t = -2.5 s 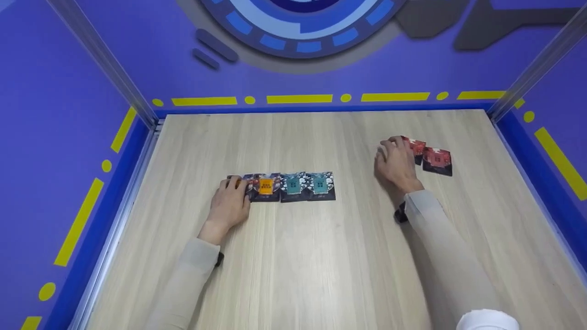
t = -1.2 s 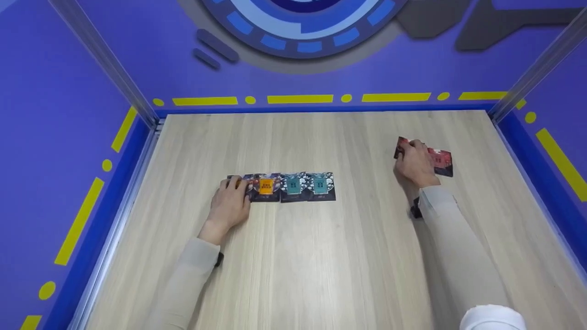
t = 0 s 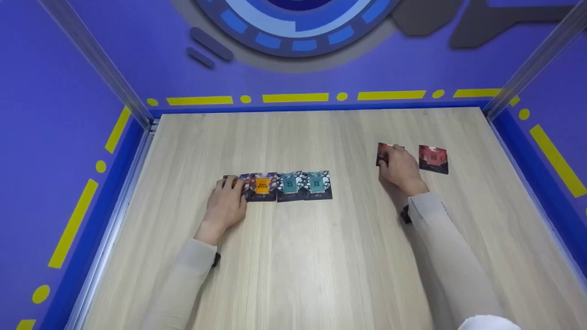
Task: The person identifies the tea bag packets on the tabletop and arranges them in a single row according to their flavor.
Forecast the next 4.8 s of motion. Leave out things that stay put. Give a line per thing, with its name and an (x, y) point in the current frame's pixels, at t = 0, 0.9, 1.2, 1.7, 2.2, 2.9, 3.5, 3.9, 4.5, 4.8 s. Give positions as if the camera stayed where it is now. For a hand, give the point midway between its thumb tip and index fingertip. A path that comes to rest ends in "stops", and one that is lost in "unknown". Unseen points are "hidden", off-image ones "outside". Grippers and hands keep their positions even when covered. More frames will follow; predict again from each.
red tea bag packet: (391, 156) (380, 161) (377, 163) (370, 169) (362, 174) (350, 182) (345, 184) stops
right hand: (385, 160) (376, 168) (373, 170) (364, 177) (356, 182) (344, 189) (339, 191) (338, 191) (345, 189) (359, 175)

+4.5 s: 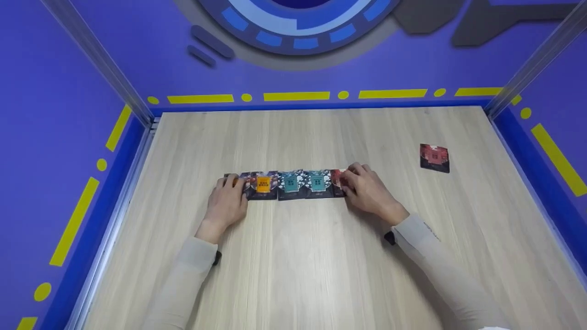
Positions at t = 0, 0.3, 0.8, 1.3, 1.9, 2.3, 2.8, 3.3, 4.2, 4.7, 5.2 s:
red tea bag packet: (435, 158) (435, 158) (435, 158) (435, 158) (435, 155) (435, 158) (434, 158) (428, 160) (409, 165) (402, 169) (394, 173)
right hand: (346, 187) (360, 174) (384, 160) (403, 153) (423, 154) (429, 156) (428, 159) (421, 161) (402, 168) (395, 172) (387, 176)

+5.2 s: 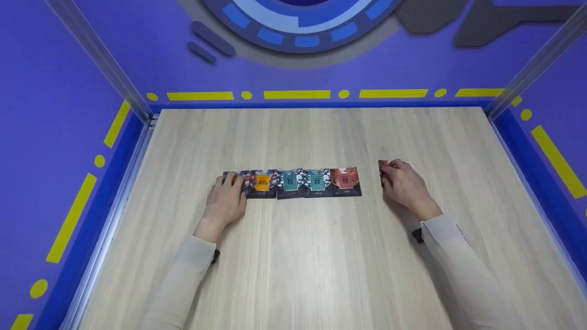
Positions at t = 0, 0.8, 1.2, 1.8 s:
red tea bag packet: (393, 173) (386, 178) (381, 180) (377, 181)
right hand: (387, 176) (378, 181) (373, 182) (368, 184)

